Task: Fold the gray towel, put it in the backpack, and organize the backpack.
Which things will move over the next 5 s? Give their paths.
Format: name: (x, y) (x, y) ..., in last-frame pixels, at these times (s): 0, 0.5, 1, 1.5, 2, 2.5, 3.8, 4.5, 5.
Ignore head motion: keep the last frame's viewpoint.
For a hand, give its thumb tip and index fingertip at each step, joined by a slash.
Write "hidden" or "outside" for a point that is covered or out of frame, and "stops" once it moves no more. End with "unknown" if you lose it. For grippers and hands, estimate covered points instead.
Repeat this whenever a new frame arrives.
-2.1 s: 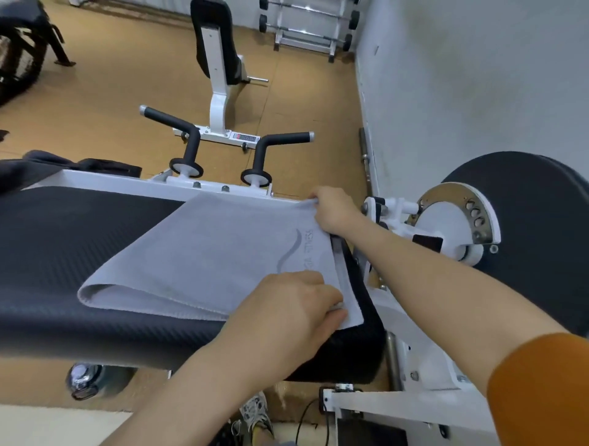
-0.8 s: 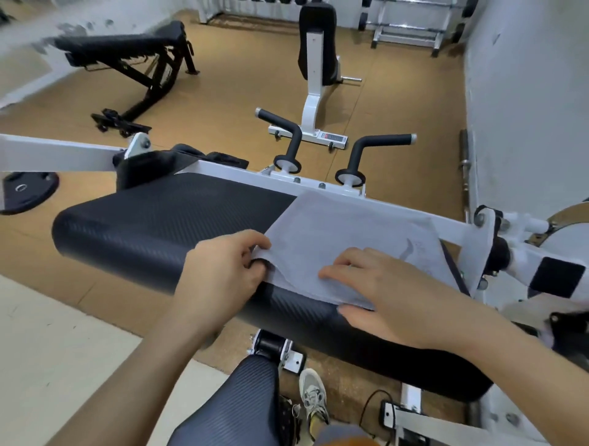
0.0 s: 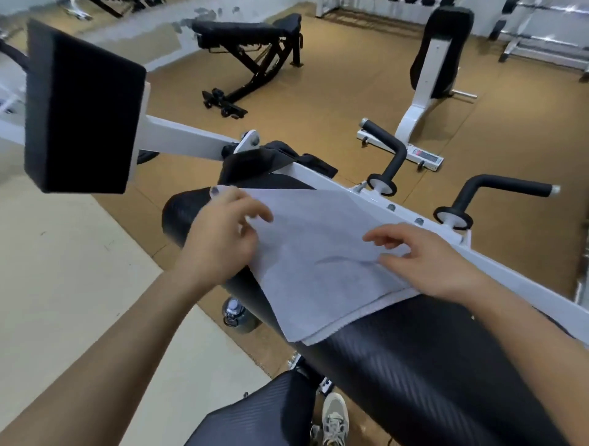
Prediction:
gray towel: (313, 253) (314, 255) (317, 257) (328, 261) (330, 259) (329, 245) (328, 223) (373, 57) (366, 226)
left hand: (246, 226)/(270, 220) (304, 334)/(313, 317) (299, 326)/(309, 316) (308, 347)/(323, 335) (302, 348)/(333, 330) (307, 290)/(318, 282) (253, 194)/(264, 192) (233, 5)/outside (266, 198)/(270, 184)
right hand: (382, 255)/(362, 238) (417, 256)/(417, 248) (440, 246)/(430, 241) (452, 264)/(430, 246) (442, 268)/(434, 271) (435, 288)/(427, 269) (393, 251)/(401, 252) (448, 51)/(456, 60) (379, 286)/(392, 294)

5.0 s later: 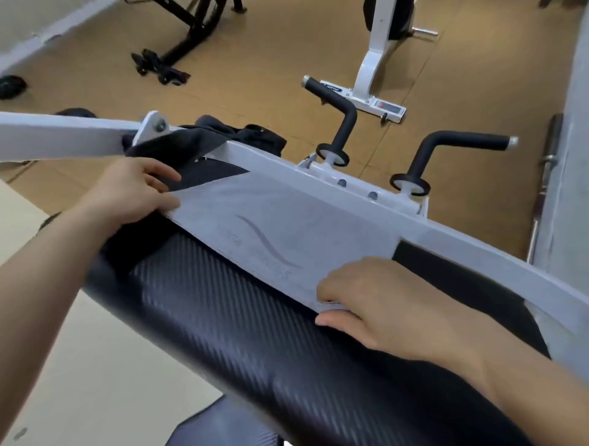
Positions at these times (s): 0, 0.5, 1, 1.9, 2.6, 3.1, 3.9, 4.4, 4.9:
gray towel: (290, 235) (263, 253) (255, 265) (283, 232) (287, 231) (257, 232) (139, 288) (105, 306) (77, 345)
left hand: (178, 202)/(181, 183) (134, 222)/(144, 216) (115, 263)/(112, 262) (208, 170)/(198, 175) (221, 179)/(218, 176) (175, 193)/(176, 191) (61, 323)/(61, 307) (23, 399)/(30, 345) (61, 378)/(66, 339)
right hand: (309, 311)/(328, 315) (309, 348)/(323, 348) (356, 363)/(371, 356) (360, 214)/(358, 208) (359, 220)/(362, 222) (330, 189)/(321, 178) (143, 438)/(120, 318) (136, 382)/(103, 330) (100, 368)/(47, 407)

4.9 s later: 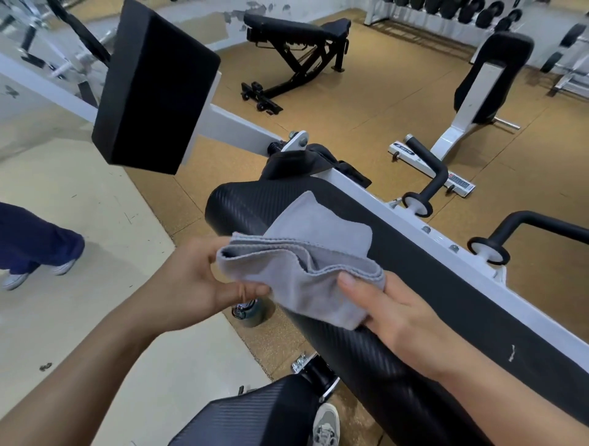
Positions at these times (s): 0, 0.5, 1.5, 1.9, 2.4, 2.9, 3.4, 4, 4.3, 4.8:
gray towel: (304, 262) (318, 256) (316, 257) (315, 258) (316, 255) (332, 246) (338, 242) (341, 238) (335, 234) (277, 248)
left hand: (270, 284)/(279, 260) (315, 209)/(286, 215) (298, 203)/(283, 210) (302, 204)/(300, 186) (317, 221)/(303, 215) (304, 264)/(320, 264) (324, 253)/(316, 245) (320, 213)/(326, 212) (310, 245)/(323, 211) (235, 240)/(244, 243)
right hand: (332, 277)/(302, 288) (346, 225)/(337, 215) (346, 226)/(337, 225) (350, 227)/(360, 245) (347, 241)/(336, 230) (375, 293)/(351, 263) (365, 274)/(363, 278) (358, 224)/(358, 222) (349, 263)/(342, 231) (305, 220)/(299, 242)

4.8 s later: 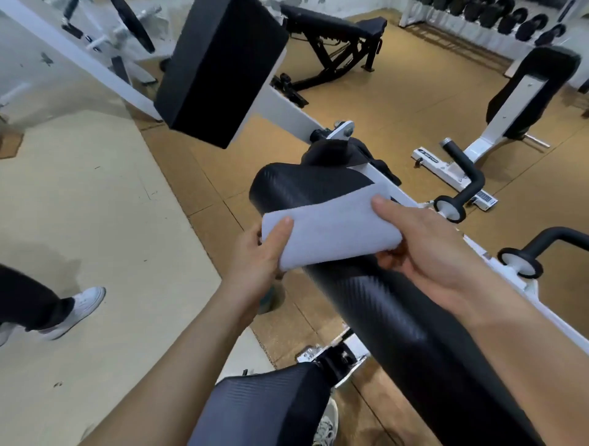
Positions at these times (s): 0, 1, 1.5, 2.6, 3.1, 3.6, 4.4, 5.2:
gray towel: (331, 228) outside (76, 149) (268, 62) (373, 95) (387, 127) (416, 113) hidden
dark canvas backpack: (364, 156) (364, 156) (364, 156) (364, 156) (364, 156) (346, 171) (401, 111) (393, 129)
left hand: (288, 216)/(293, 221) (15, 296)/(32, 297) (74, 122)/(81, 120) (296, 47)/(295, 54) (362, 98)/(360, 100) (377, 167)/(378, 174) (448, 108)/(434, 113) (433, 93)/(426, 96)
right hand: (367, 203)/(360, 224) outside (76, 151)/(95, 156) (280, 50)/(285, 62) (370, 95)/(383, 94) (377, 130)/(386, 121) (412, 113)/(414, 110) (403, 147)/(389, 148)

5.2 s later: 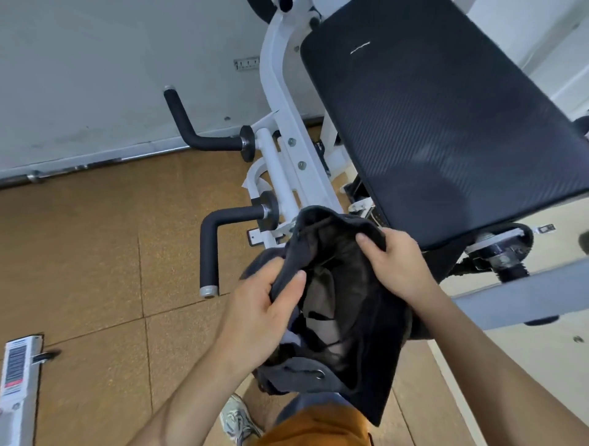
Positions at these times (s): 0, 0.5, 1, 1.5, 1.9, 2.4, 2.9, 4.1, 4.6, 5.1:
dark canvas backpack: (327, 308) (345, 337) (348, 335) (339, 346) (338, 342) (340, 340) (346, 325) (338, 310) (339, 313) (328, 324)
left hand: (305, 271)/(292, 298) (321, 302)/(328, 289) (326, 339)/(347, 326) (307, 327)/(310, 303) (308, 313)/(307, 292) (316, 304)/(303, 289) (284, 301)/(280, 315) (236, 201)/(248, 214) (301, 316)/(313, 335) (312, 340)/(318, 325)
right hand: (360, 233)/(367, 252) (405, 309)/(400, 314) (320, 339)/(313, 292) (324, 320)/(300, 297) (333, 305)/(310, 288) (335, 301)/(312, 283) (266, 326)/(262, 303) (394, 344)/(393, 352) (365, 336)/(375, 341) (313, 359)/(302, 287)

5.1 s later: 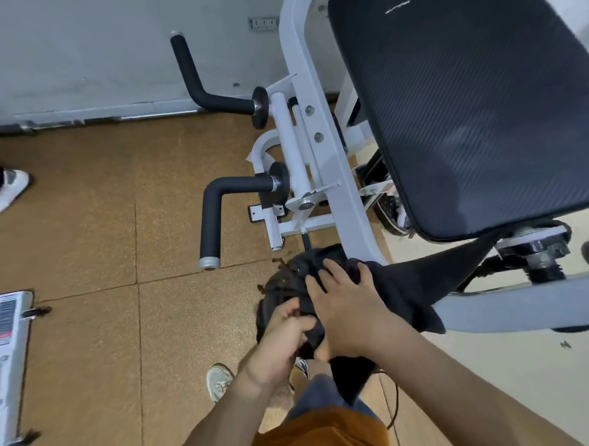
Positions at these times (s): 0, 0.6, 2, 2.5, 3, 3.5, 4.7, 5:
dark canvas backpack: (327, 308) (342, 342) (277, 198) (278, 219) (284, 240) (299, 386) (253, 217) (250, 214)
left hand: (314, 324)/(321, 309) (263, 318)/(274, 329) (315, 301)/(310, 308) (334, 306)/(325, 334) (305, 318)/(304, 359) outside (270, 290)/(291, 289) (290, 297)/(288, 306)
right hand: (315, 345)/(308, 268) (360, 322)/(352, 316) (306, 255)/(309, 194) (387, 367)/(352, 378) (441, 437)/(467, 418) outside (274, 297)/(270, 294) (286, 293)/(285, 290)

